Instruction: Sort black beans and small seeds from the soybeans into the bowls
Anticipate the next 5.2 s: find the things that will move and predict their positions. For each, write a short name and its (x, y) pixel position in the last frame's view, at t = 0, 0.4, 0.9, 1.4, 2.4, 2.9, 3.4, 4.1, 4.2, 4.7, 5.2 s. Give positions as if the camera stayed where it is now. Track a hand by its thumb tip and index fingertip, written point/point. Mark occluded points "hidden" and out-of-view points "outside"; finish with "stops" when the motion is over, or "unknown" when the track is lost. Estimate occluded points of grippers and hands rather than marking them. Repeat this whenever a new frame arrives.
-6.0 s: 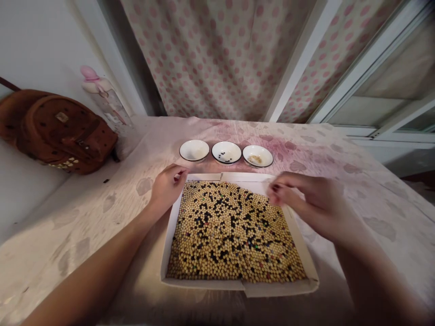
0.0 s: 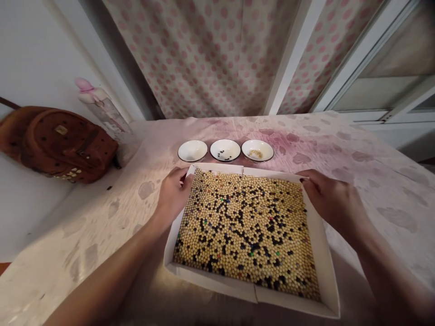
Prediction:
left hand: (191, 175)/(196, 175) (191, 177)/(194, 178) (235, 205)/(240, 185) (232, 219)/(232, 191) (216, 185)/(224, 182) (217, 188)/(225, 186) (220, 190)/(225, 188) stops
right hand: (308, 181)/(298, 176) (296, 181)/(288, 177) (275, 182)/(260, 181) (260, 206)/(235, 191) (248, 183)/(247, 190) (247, 190)/(241, 192) (240, 207)/(233, 207) (248, 193)/(244, 197) (247, 194)/(244, 199) (262, 173)/(262, 174) (269, 158)/(263, 157)

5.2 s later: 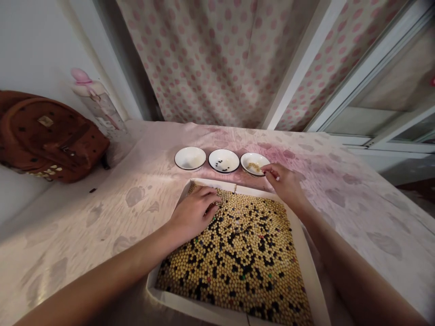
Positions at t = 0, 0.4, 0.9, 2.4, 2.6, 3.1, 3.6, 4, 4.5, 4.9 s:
left hand: (216, 205)/(223, 203) (216, 206)/(223, 204) (221, 219)/(222, 221) (220, 215)/(220, 216) (219, 215)/(220, 217) (215, 174)/(218, 175) (216, 168)/(218, 169) (207, 205)/(210, 209) (207, 211)/(210, 214) (212, 211)/(215, 215)
right hand: (268, 173)/(262, 171) (268, 177)/(261, 174) (257, 197)/(249, 197) stops

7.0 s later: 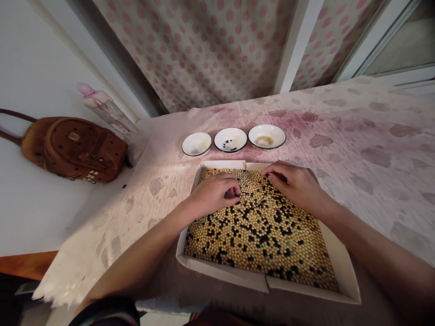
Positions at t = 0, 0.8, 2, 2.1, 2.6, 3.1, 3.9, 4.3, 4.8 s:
left hand: (238, 197)/(237, 197) (232, 195)/(234, 196) (229, 146)/(231, 144) (229, 148)/(231, 145) (229, 147)/(231, 148) (233, 167)/(236, 169) (231, 192)/(235, 196) (236, 196)/(238, 199) (234, 196)/(235, 199)

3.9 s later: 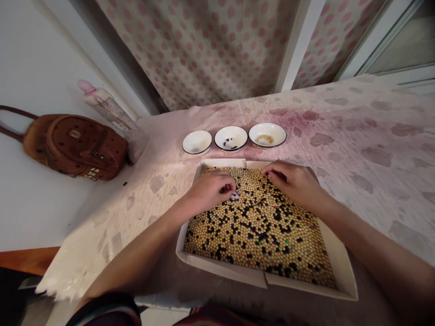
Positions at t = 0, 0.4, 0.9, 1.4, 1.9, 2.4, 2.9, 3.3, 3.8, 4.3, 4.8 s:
small dark green seed: hidden hidden hidden hidden hidden hidden hidden (192, 149) (193, 148) (198, 145) (204, 142)
left hand: (231, 190)/(235, 194) (236, 194)/(238, 197) (234, 194)/(235, 197) (226, 147)/(228, 146) (231, 162)/(233, 164) (238, 194)/(241, 197) (236, 195)/(238, 197) (194, 153)/(194, 151) (193, 151)/(195, 148) (196, 153)/(197, 152) (237, 195)/(239, 198)

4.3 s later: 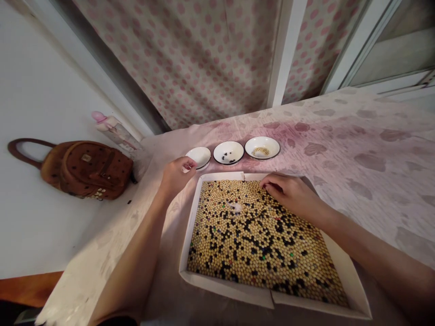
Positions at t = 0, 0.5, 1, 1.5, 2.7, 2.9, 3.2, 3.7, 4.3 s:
left hand: (196, 168)/(197, 167) (237, 207)/(239, 210) (235, 208)/(237, 213) (237, 208)/(238, 211) (198, 164)/(196, 165) (195, 162)/(193, 165) (211, 173)/(211, 176) (244, 207)/(252, 208) (248, 204)/(250, 208)

